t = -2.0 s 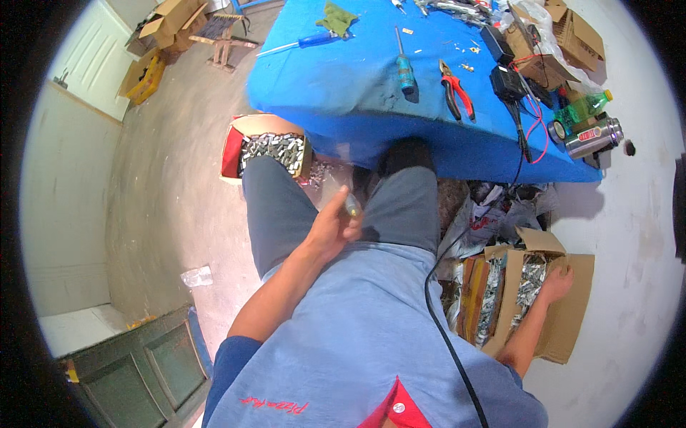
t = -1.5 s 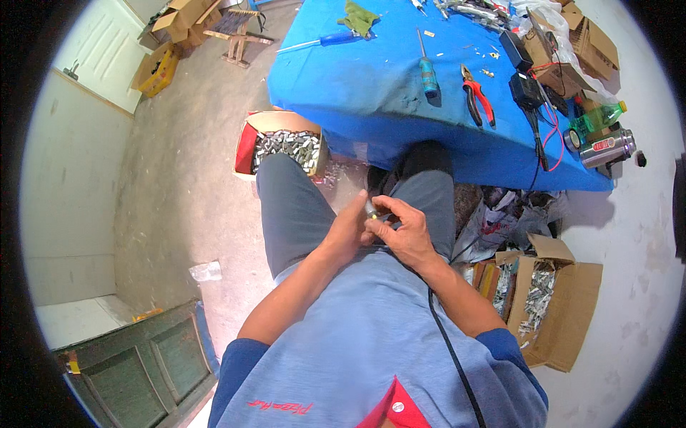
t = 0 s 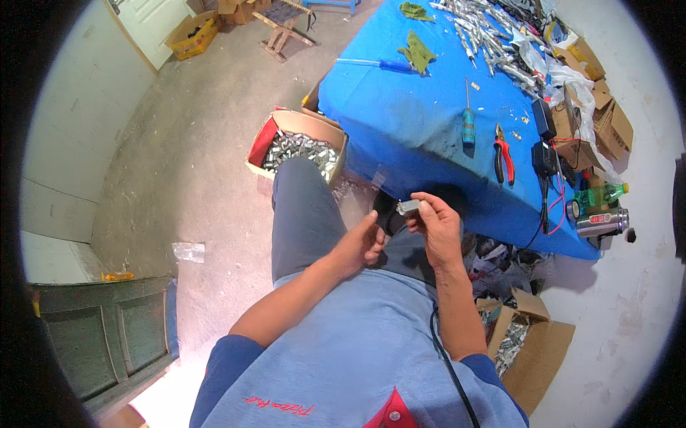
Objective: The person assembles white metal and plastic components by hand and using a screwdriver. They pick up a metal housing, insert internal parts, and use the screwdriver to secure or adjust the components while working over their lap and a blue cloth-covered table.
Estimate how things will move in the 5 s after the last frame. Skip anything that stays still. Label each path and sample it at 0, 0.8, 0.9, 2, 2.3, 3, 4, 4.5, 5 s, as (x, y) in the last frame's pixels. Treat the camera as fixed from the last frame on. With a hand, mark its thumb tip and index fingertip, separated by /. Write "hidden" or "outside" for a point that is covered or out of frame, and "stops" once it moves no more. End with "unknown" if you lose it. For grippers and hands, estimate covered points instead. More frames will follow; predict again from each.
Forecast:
small silver metal motor: (407, 207) (390, 225) (391, 226) (410, 150) hidden hidden hidden hidden hidden
left hand: (373, 212)/(378, 239) (381, 218)/(384, 242) (380, 218)/(383, 242) (378, 224)/(377, 240) (367, 221)/(368, 235) (365, 223)/(364, 236) (357, 225)/(357, 237) (355, 222)/(356, 233) (351, 228)/(350, 233)
right hand: (422, 203)/(412, 197) (401, 222)/(389, 219) (401, 222)/(389, 218) (429, 168)/(434, 141) (557, 231)/(541, 223) unknown

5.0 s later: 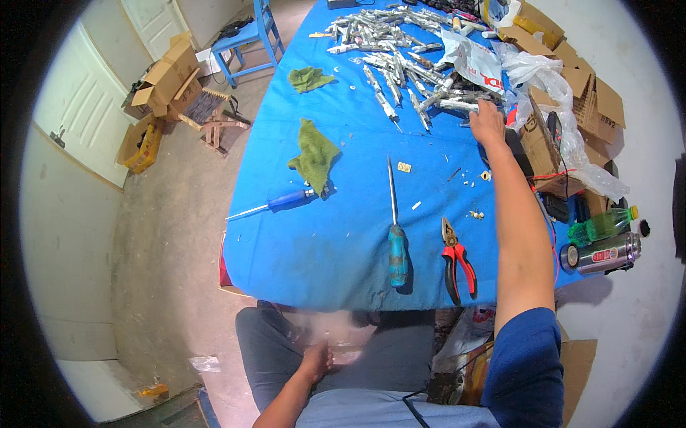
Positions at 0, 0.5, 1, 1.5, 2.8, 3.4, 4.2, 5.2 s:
long white plastic and metal assembly: (459, 106) (463, 142) (398, 354) (352, 409) (359, 414) (356, 414) (352, 405) (347, 406)
left hand: (327, 342)/(327, 348) (330, 338)/(329, 346) (333, 331)/(334, 344) (332, 373)/(341, 383) (365, 403)/(358, 391) (370, 393)/(362, 382) (366, 394)/(359, 386) (360, 396)/(361, 391)
right hand: (474, 114)/(480, 105) (476, 154)/(485, 146) (435, 333)/(441, 318) (383, 389)/(379, 381) (377, 393)/(388, 376) (361, 388)/(377, 385) (437, 370)/(436, 363) (368, 375)/(358, 375)

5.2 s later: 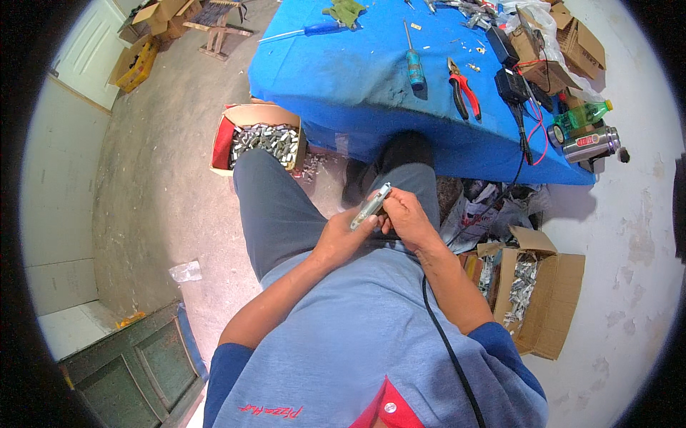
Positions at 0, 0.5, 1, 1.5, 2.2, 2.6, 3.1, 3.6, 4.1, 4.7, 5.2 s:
long white plastic and metal assembly: (370, 208) (364, 202) (370, 206) (374, 213) (371, 212) (363, 202) (363, 205) (357, 201) (349, 206) (353, 199) (355, 200)
left hand: (377, 218)/(372, 225) (373, 212)/(371, 221) (377, 217)/(370, 222) (380, 226)/(369, 223) (374, 225)/(370, 227) (362, 209)/(372, 228) (358, 208)/(367, 232) (349, 205)/(358, 232) (330, 193)/(354, 224) (341, 198)/(351, 227) (333, 203)/(346, 234)
right hand: (382, 199)/(370, 203) (375, 202)/(367, 200) (379, 207)/(369, 201) (383, 212)/(371, 202) (383, 213)/(378, 209) (373, 206)/(374, 201) (367, 213)/(362, 208) (363, 208)/(354, 207) (361, 200)/(356, 203) (361, 200)/(362, 198) (365, 207)/(355, 200)

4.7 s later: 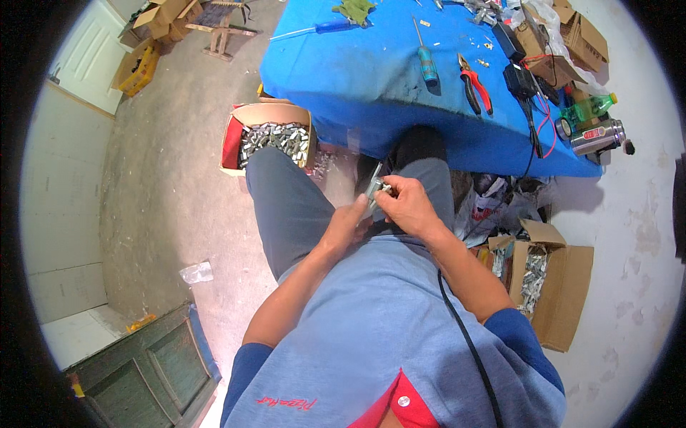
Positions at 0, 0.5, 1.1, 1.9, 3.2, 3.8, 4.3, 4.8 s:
long white plastic and metal assembly: (371, 195) (372, 195) (362, 190) (369, 198) (370, 86) stops
teal-handled screwdriver: (423, 52) (423, 52) (423, 52) (423, 52) (423, 48) (456, 107) (440, 125) (438, 127)
white plastic frame piece: hidden (370, 215) (499, 228) hidden hidden hidden hidden hidden
left hand: (359, 194)/(369, 223) (351, 199)/(364, 230) (345, 190)/(349, 226) (354, 194)/(360, 228) (353, 92)/(356, 116) stops
right hand: (379, 195)/(379, 193) (384, 201)/(373, 196) (505, 226)/(506, 214) (371, 182)/(366, 183) (417, 72)/(431, 62) (480, 132)/(473, 121) (461, 155)/(461, 138) (461, 157)/(460, 140)

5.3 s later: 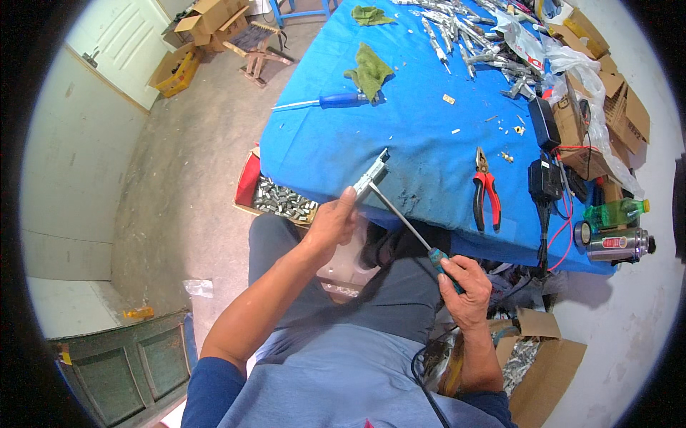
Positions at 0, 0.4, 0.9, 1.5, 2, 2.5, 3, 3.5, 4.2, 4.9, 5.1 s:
long white plastic and metal assembly: (370, 177) (369, 175) (368, 173) (362, 170) (361, 169) (354, 170) (352, 172) (349, 167) (373, 188) stops
teal-handled screwdriver: (427, 246) (426, 245) (425, 242) (416, 233) (424, 223) (417, 224) (412, 228) (415, 215) (422, 254) (426, 254) (433, 241)
left hand: (350, 189)/(350, 218) (351, 188)/(349, 219) (351, 188)/(350, 219) (353, 185)/(346, 219) (354, 185)/(346, 219) (352, 187)/(346, 224) (341, 179)/(340, 215) (344, 181)/(338, 220) (364, 199)/(352, 240) (365, 188)/(357, 223) (359, 189)/(348, 223)

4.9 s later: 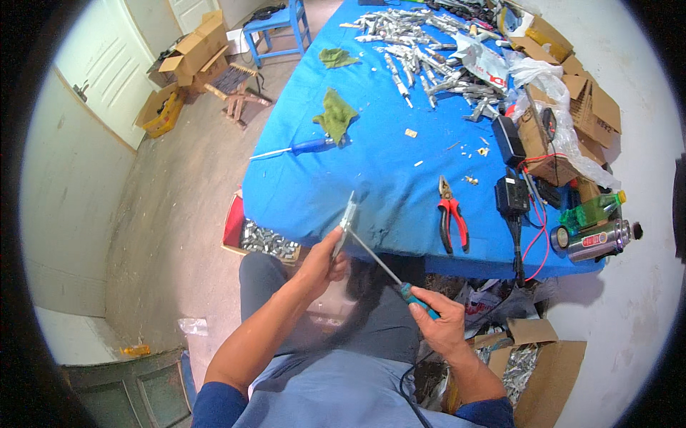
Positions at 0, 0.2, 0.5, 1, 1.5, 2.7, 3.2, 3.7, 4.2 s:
teal-handled screwdriver: (397, 280) (402, 268) (407, 267) (404, 265) (408, 261) (400, 272) (404, 264) (393, 266) (400, 267)
right hand: (414, 307)/(416, 291) (421, 295)/(423, 281) (429, 292)/(430, 278) (427, 287)/(427, 272) (433, 280)/(428, 263) (423, 294)/(420, 279) (429, 283)/(424, 271) (414, 287)/(410, 272) (426, 288)/(421, 267)

